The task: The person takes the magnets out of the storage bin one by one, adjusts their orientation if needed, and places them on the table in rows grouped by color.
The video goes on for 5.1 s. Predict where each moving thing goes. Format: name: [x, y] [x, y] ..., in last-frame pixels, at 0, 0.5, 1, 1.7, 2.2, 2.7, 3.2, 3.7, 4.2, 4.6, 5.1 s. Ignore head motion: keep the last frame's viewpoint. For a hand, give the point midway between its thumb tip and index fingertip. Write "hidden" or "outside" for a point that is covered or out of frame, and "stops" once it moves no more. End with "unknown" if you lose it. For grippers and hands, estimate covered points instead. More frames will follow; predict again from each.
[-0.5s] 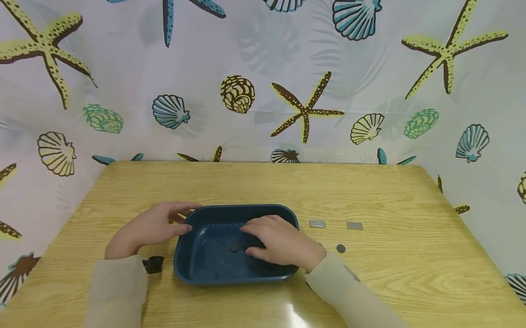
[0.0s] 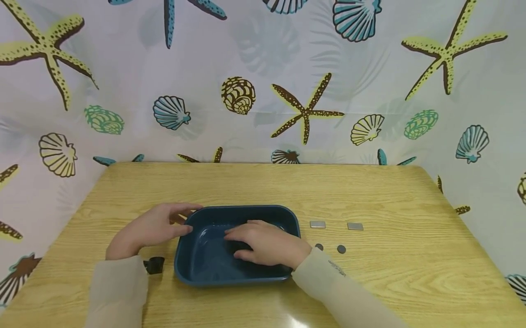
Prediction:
small round dark magnet: hidden hidden hidden hidden hidden hidden [249, 249] [255, 244] [269, 238] [282, 233] [305, 227]
right hand: [221, 238] [221, 243] [223, 247] [237, 242] [239, 244] [240, 245] [238, 241] [244, 238] [256, 233] [268, 230] [288, 224]

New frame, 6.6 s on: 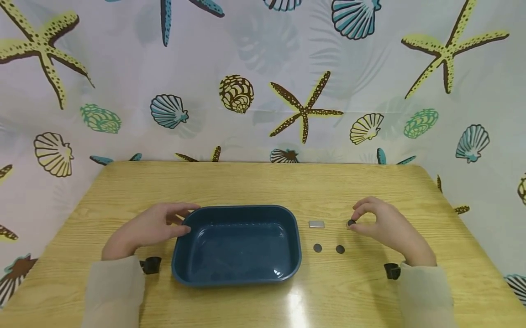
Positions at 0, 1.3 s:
small round dark magnet: [351, 222] [364, 248]
right hand: [329, 219] [340, 242]

